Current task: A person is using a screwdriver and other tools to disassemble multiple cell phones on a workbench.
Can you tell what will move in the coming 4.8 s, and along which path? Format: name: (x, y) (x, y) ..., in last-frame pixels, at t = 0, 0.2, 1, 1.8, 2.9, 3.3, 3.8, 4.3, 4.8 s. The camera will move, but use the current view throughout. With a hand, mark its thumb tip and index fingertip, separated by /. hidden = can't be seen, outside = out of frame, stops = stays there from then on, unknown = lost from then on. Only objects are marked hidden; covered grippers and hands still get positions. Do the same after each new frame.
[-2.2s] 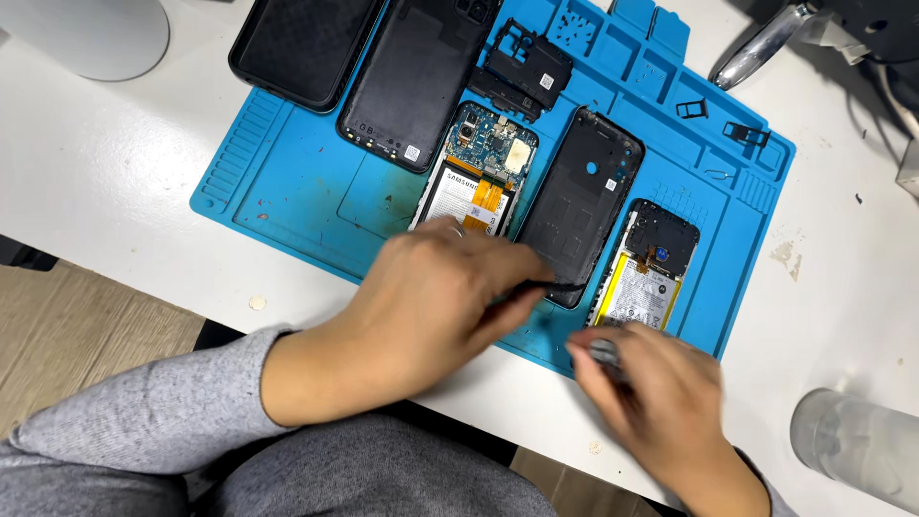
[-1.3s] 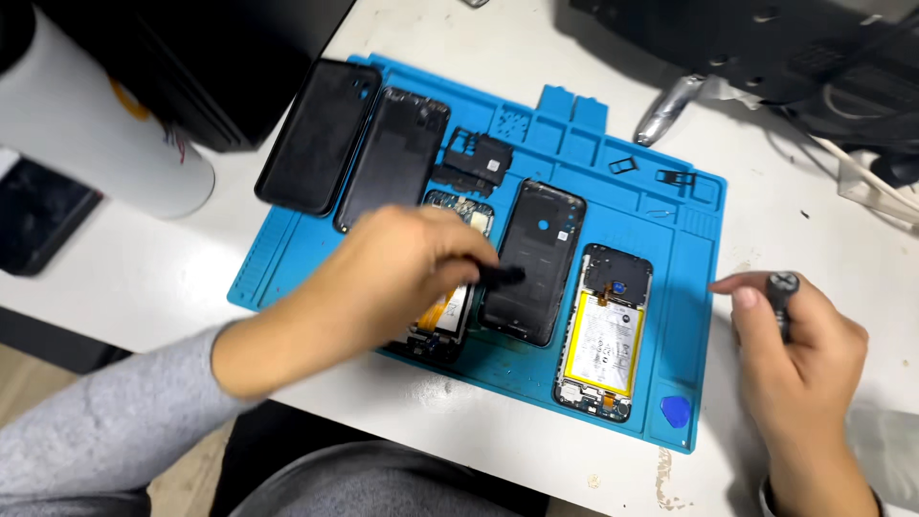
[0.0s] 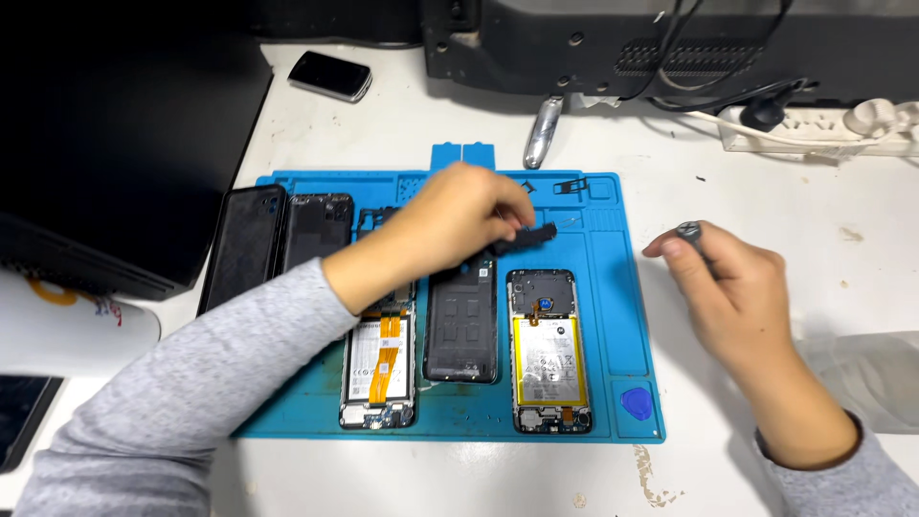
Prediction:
precision screwdriver: (698, 244) (688, 247) (687, 242) (679, 257) (679, 257) (675, 254) (674, 252) (671, 250) (666, 267)
narrow black plastic speaker cover: (526, 237) (546, 253) (539, 259) stops
left hand: (511, 228)/(530, 228) (530, 238)/(546, 246) (453, 412)/(433, 431) (496, 412)/(471, 422) (456, 181)/(461, 185) (464, 180)/(467, 188) (469, 168)/(474, 177) (458, 403)/(439, 361) (517, 440)/(506, 400)
right hand: (670, 244)/(653, 254) (662, 247)/(646, 258) (667, 248)/(649, 262) (650, 252)/(639, 263) (656, 256)/(639, 268) (653, 256)/(637, 267) (652, 252)/(635, 265) (649, 250)/(636, 263) (628, 266)/(641, 287)

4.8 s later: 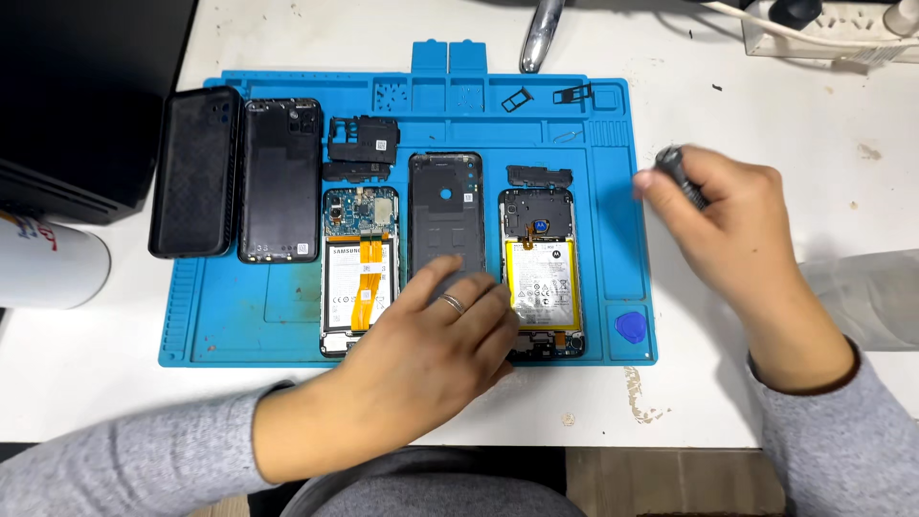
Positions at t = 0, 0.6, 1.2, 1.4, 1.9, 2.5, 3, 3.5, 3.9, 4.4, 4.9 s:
precision screwdriver: (684, 178) (622, 197) (626, 195) (622, 196) (608, 199) (623, 191) (640, 162) (637, 199) (645, 231) (672, 347) (663, 386)
opened phone with yellow-edged battery: (541, 273) (541, 273) (541, 273) (541, 273) (543, 270) (545, 267) (536, 282) (523, 315) (517, 317) (510, 322) (504, 327)
left hand: (517, 360)/(505, 320) (472, 308)/(500, 275) (436, 283)/(448, 289) (482, 304)/(490, 292) (519, 369)/(537, 359) (518, 344)/(506, 355) (518, 386)/(502, 382) (468, 374)/(458, 380) (432, 325)/(445, 331) (438, 377)/(441, 302) (415, 354)/(421, 315)
right hand: (641, 178)/(653, 202) (604, 203)/(582, 206) (606, 201)/(585, 206) (604, 201)/(584, 206) (589, 203)/(575, 216) (607, 194)/(611, 242) (629, 166)/(607, 206) (625, 206)/(611, 247) (635, 244)/(611, 273) (648, 343)/(615, 327) (641, 366)/(623, 350)

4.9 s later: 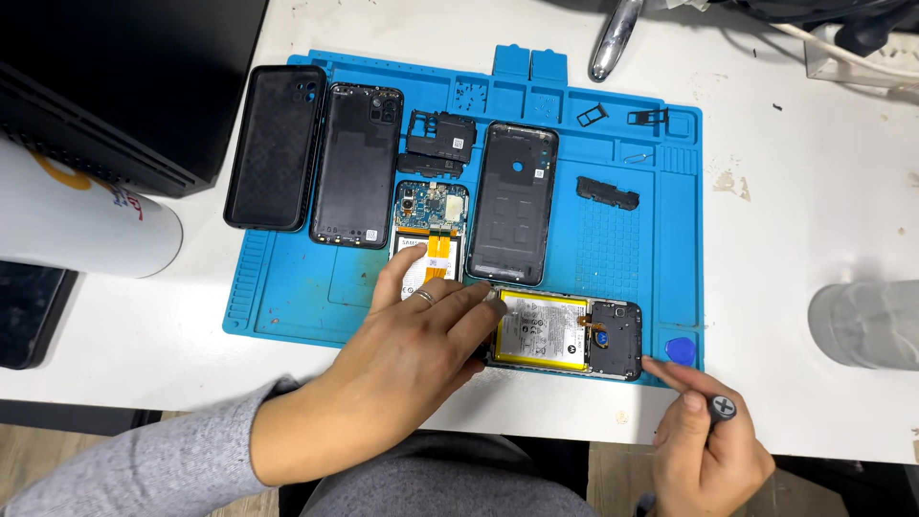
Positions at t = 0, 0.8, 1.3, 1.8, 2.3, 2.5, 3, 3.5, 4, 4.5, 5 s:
precision screwdriver: (718, 411) (701, 396) (696, 405) (802, 379) (749, 326) (745, 330) (727, 281) (674, 296) (666, 298) (647, 304) (656, 276)
left hand: (475, 349)/(492, 313) (323, 355)/(334, 344) (320, 352)/(333, 348) (508, 401)/(514, 389) (544, 381)/(568, 363) (534, 384)/(572, 358) (542, 397)/(576, 354) (530, 387)/(567, 361) stops
right hand: (699, 389)/(676, 371) (681, 373)/(670, 355) (693, 371)/(681, 361) (837, 386)/(779, 357) (728, 327)/(737, 309) (723, 330)/(730, 316) (707, 280)/(700, 277) (653, 299)/(656, 290) (648, 300)/(652, 294) (623, 305)/(622, 294) (652, 283)/(659, 258)

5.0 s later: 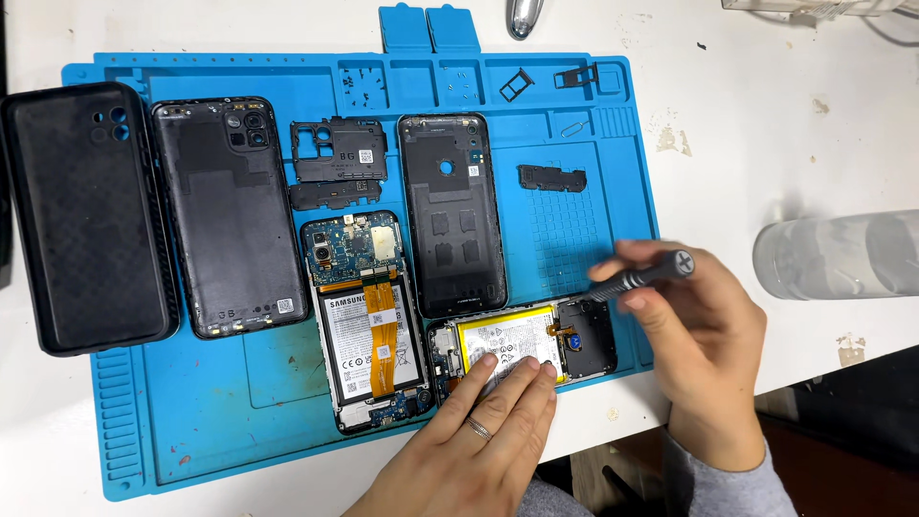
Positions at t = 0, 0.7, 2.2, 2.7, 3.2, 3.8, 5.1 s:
precision screwdriver: (632, 280) (620, 281) (632, 312) (629, 289) (632, 290) (631, 287) (632, 301)
left hand: (527, 444)/(553, 391) (500, 469)/(539, 408) (504, 460)/(526, 377) (497, 450)/(523, 375) stops
right hand: (630, 289)/(631, 258) (621, 297)/(616, 273) (613, 338)/(615, 297) (616, 307)/(622, 277) (628, 303)/(623, 281) (613, 318)/(621, 283) (627, 314)/(634, 285)

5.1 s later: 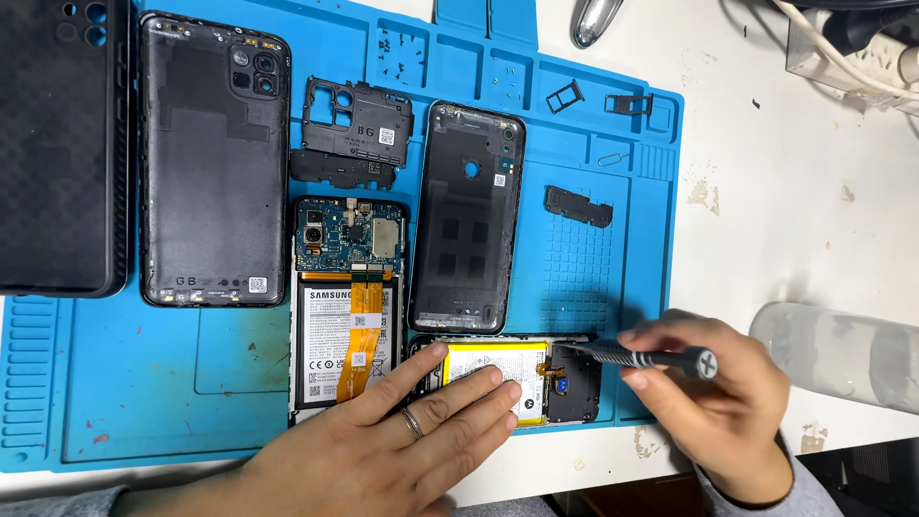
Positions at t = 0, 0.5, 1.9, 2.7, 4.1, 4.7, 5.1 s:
precision screwdriver: (639, 359) (647, 344) (686, 351) (672, 362) (677, 359) (666, 367) (672, 365)
right hand: (631, 372)/(645, 343) (627, 355)/(661, 325) (665, 359)/(681, 331) (648, 356)/(662, 343) (654, 364)/(657, 348) (660, 374)/(649, 358) (642, 379)/(664, 344)

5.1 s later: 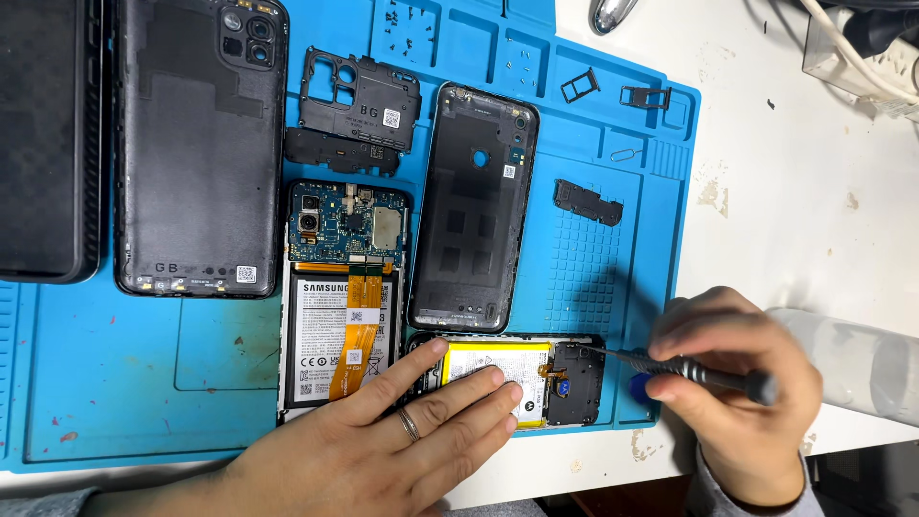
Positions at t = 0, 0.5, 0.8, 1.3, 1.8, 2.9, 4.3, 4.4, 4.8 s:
precision screwdriver: (686, 371) (680, 365) (684, 367) (672, 368) (683, 372) (674, 371) (681, 352) (678, 351) (682, 382)
right hand: (654, 384)/(678, 349) (662, 402)/(654, 371) (646, 382)/(694, 350) (670, 380)/(659, 339) (646, 388)/(691, 348) (672, 385)/(652, 363) (649, 358)/(684, 341) (656, 362)/(663, 340) (639, 391)/(638, 360)

